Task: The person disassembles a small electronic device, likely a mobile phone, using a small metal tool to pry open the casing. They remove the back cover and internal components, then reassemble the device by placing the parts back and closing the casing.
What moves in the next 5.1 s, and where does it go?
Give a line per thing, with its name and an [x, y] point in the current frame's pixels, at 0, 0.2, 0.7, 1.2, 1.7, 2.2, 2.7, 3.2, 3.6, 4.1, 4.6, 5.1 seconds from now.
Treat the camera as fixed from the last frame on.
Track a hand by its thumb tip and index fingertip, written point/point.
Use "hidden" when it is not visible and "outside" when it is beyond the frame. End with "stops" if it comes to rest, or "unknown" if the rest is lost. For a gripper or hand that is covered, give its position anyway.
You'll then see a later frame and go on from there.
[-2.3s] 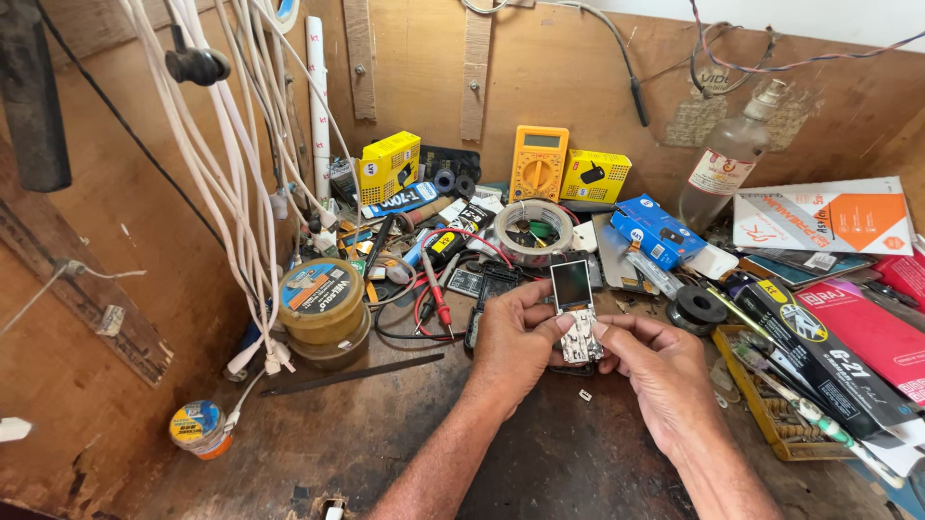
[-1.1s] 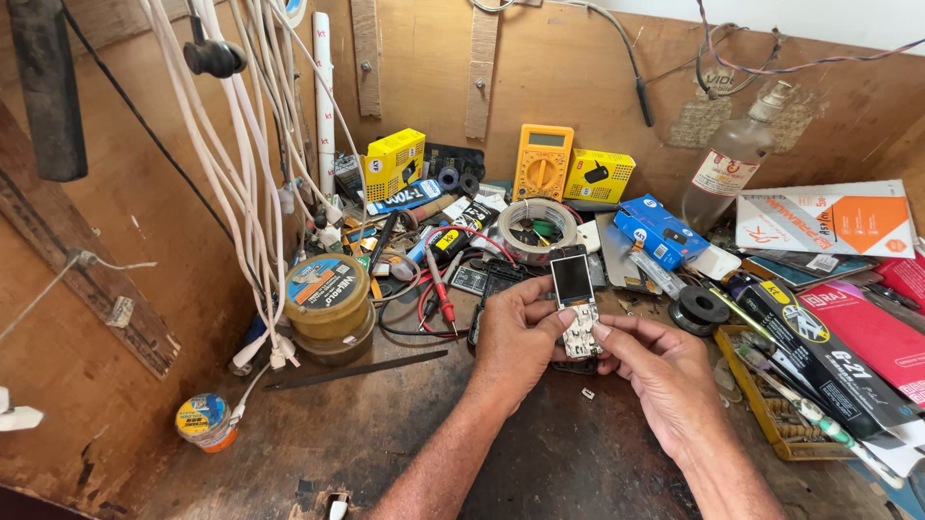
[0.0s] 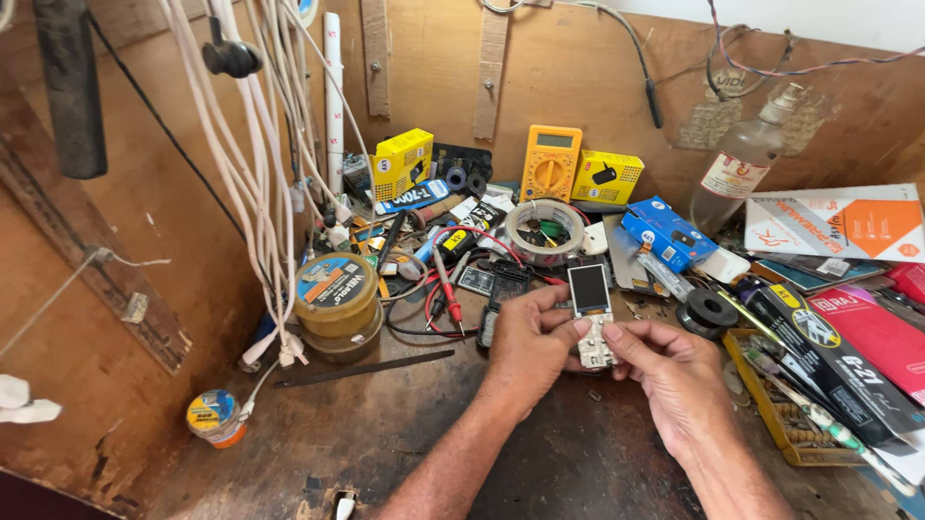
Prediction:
phone circuit board with screen: [593, 315] [606, 308] [597, 312] [590, 318] [579, 313] [585, 315] [578, 316] [584, 311] [593, 341] [616, 319] [619, 316] [608, 324]
left hand: [588, 321]/[586, 291] [597, 316]/[598, 292] [579, 301]/[582, 287] [582, 309]/[569, 285] [572, 302]/[567, 280] [579, 304]/[569, 282] [571, 304]/[565, 283] [572, 300]/[572, 281] [586, 337]/[604, 330] [555, 288]/[605, 323] [602, 316]/[602, 312] [507, 306]/[474, 286]
right hand: [618, 335]/[609, 329] [634, 328]/[629, 321] [621, 333]/[615, 326] [614, 338]/[606, 334] [608, 342]/[596, 331] [604, 336]/[598, 333] [606, 340]/[592, 333] [637, 318]/[615, 315] [629, 322]/[599, 303] [656, 311]/[644, 305] [637, 322]/[636, 308] [619, 327]/[626, 311]

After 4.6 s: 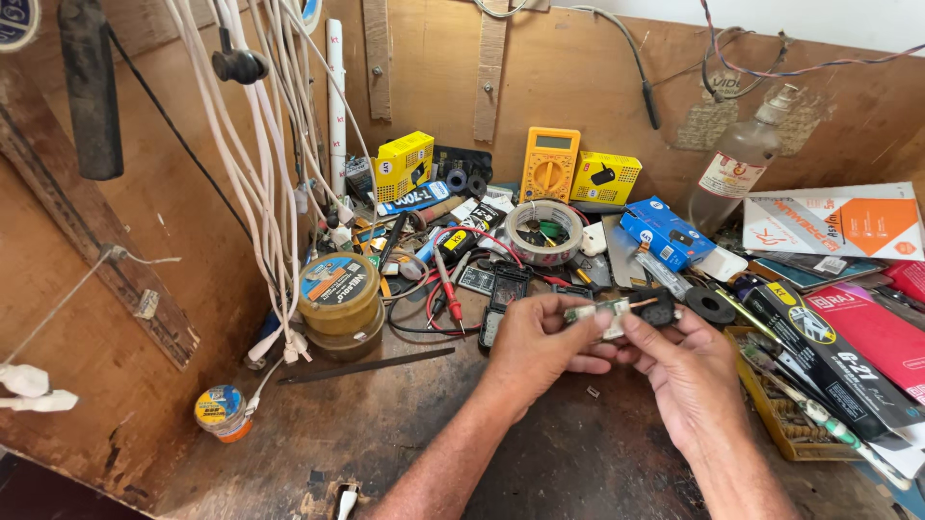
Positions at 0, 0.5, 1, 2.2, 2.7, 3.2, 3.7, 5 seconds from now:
phone circuit board with screen: [619, 315] [608, 323] [605, 320] [632, 310] [621, 313] [582, 283] [594, 290] [568, 298]
black phone front casing: [503, 302] [502, 306] [514, 284] [535, 326] [555, 325] [565, 313] [573, 319] [568, 305]
left hand: [602, 315]/[602, 311] [508, 306]/[476, 287] [501, 300]/[488, 291] [529, 335]/[526, 312] [526, 316]/[543, 313] [519, 329]/[528, 297] [556, 350]/[536, 296] [536, 337]/[525, 290]
right hand: [636, 321]/[636, 307] [619, 326]/[626, 311] [612, 325]/[622, 306] [646, 312]/[656, 303] [633, 314]/[641, 302] [592, 284]/[604, 261] [603, 292]/[616, 276] [578, 296]/[591, 285]

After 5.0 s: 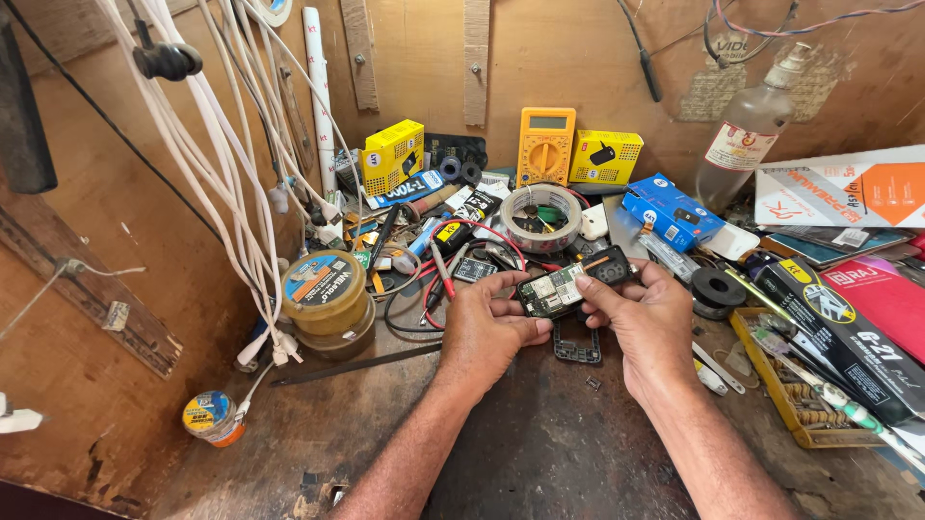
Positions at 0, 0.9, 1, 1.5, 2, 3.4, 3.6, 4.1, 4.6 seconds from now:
phone circuit board with screen: [574, 283] [572, 281] [574, 282] [572, 281] [571, 281] [575, 280] [578, 289] [571, 312] [571, 312]
black phone front casing: [574, 290] [572, 289] [574, 289] [572, 288] [572, 287] [575, 286] [579, 295] [573, 316] [573, 316]
left hand: [542, 324]/[530, 277] [543, 324]/[527, 275] [542, 324]/[528, 275] [544, 323]/[530, 276] [545, 324]/[531, 277] [550, 316]/[535, 274] [555, 303]/[545, 280] [564, 314]/[567, 289] [563, 314]/[564, 288]
right hand: [584, 281]/[597, 269] [581, 279]/[599, 265] [583, 276]/[601, 266] [579, 277]/[596, 265] [576, 277]/[608, 253] [630, 258]/[616, 256] [621, 264]/[610, 251] [595, 265]/[588, 265] [589, 264]/[586, 263]

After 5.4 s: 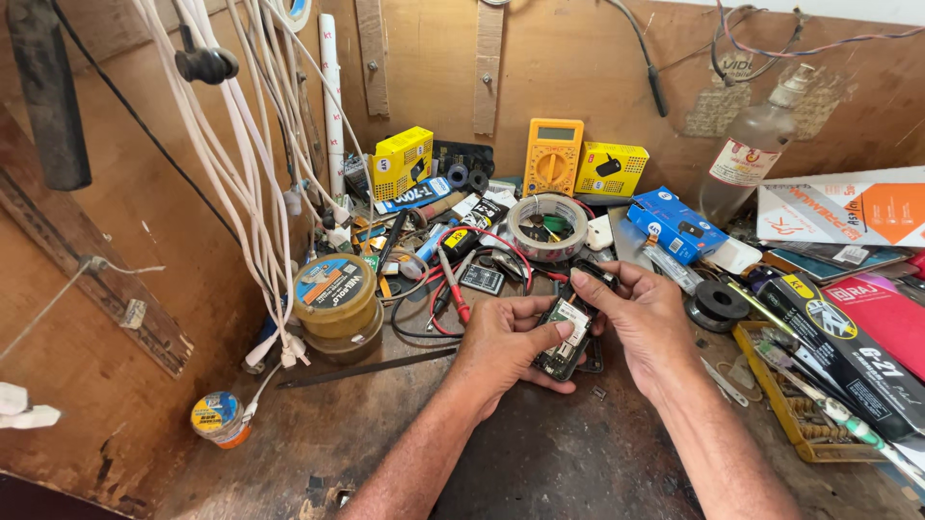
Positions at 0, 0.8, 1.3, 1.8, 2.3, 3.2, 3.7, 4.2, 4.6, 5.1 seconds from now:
phone circuit board with screen: [574, 321] [563, 299] [553, 321] [555, 334] [555, 337] [555, 336] [555, 324] [552, 328] stops
black phone front casing: [575, 325] [562, 304] [552, 326] [554, 338] [554, 341] [554, 341] [555, 329] [552, 332] stops
left hand: [570, 325]/[575, 305] [529, 290]/[531, 277] [539, 296]/[526, 281] [554, 306]/[543, 284] [561, 304]/[546, 286] [560, 301]/[545, 284] [546, 302]/[536, 280] [540, 304]/[529, 279] [541, 305]/[535, 276] [545, 311]/[534, 286]
right hand: [580, 280]/[580, 272] [585, 293]/[593, 292] [581, 294]/[587, 291] [560, 300]/[558, 283] [561, 303]/[555, 281] [560, 305]/[551, 282] [588, 283]/[582, 266] [558, 320]/[562, 319] [565, 327]/[562, 317] [556, 330]/[558, 322]

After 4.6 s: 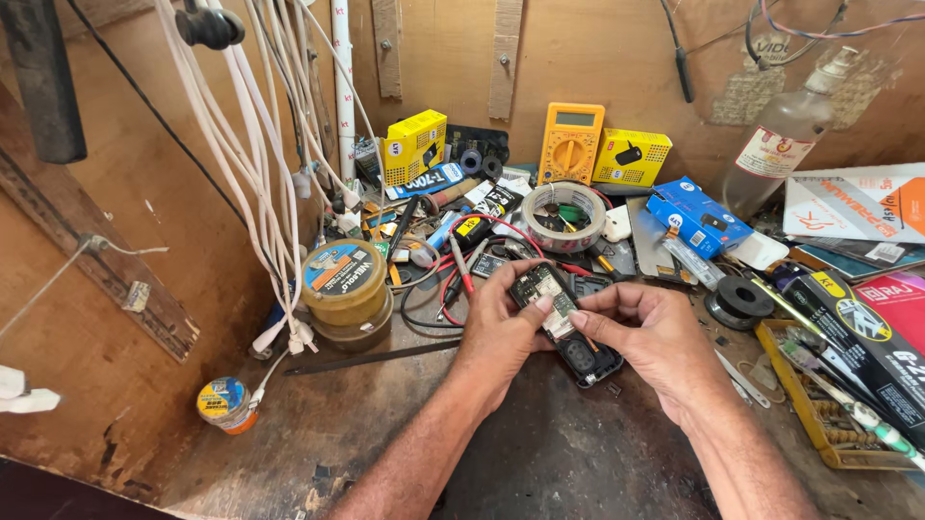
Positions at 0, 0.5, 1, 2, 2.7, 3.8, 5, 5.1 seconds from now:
phone circuit board with screen: [565, 322] [560, 326] [566, 332] [583, 311] [581, 316] [537, 299] [544, 302] [544, 301]
black phone front casing: [565, 326] [560, 330] [566, 336] [583, 313] [581, 319] [536, 303] [544, 307] [543, 305]
left hand: [553, 297]/[547, 268] [557, 304]/[547, 277] [564, 309]/[549, 276] [567, 324]/[576, 290] [564, 325]/[572, 294] [526, 282]/[523, 271] [530, 280]/[532, 272] [543, 297]/[542, 274]
right hand: [577, 320]/[574, 310] [568, 323]/[569, 315] [585, 301]/[580, 295] [594, 309]/[594, 305] [591, 311]/[589, 305] [683, 326]/[692, 322] [641, 328]/[655, 318] [642, 326]/[655, 311]

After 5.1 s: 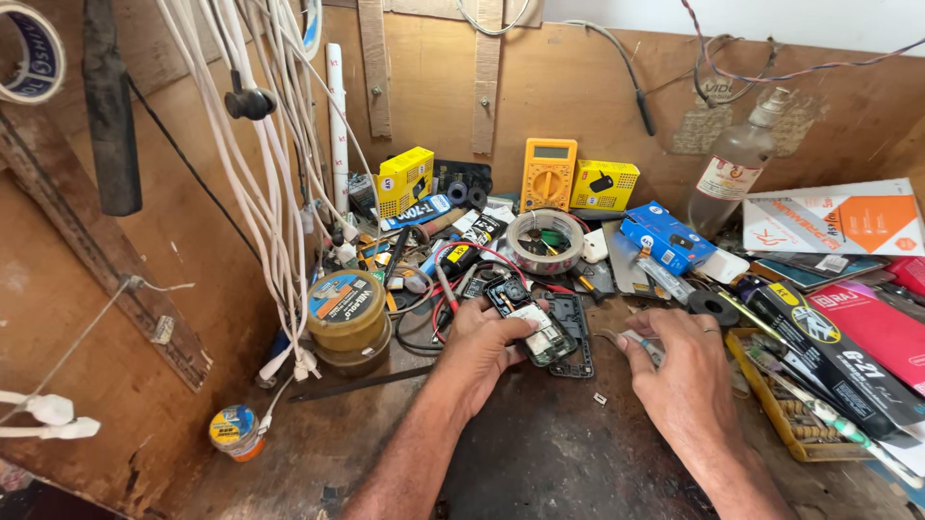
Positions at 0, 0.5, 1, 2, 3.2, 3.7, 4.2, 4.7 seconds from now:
phone circuit board with screen: [530, 321] [529, 311] [559, 316] [564, 339] stops
black phone front casing: [530, 325] [529, 314] [559, 321] [564, 344] stops
tiny silver rectangular part: [600, 399] [598, 397] [630, 353] hidden hidden hidden hidden hidden
left hand: [529, 317]/[527, 295] [533, 315]/[531, 290] [556, 339]/[550, 306] [573, 338]/[575, 318] [567, 346]/[570, 324] stops
right hand: [624, 341]/[635, 325] [593, 395]/[612, 399] [639, 363]/[630, 349] [601, 318]/[592, 302] [583, 318]/[591, 312] [580, 320]/[587, 313] [581, 326]/[581, 315] [587, 335]/[578, 325]

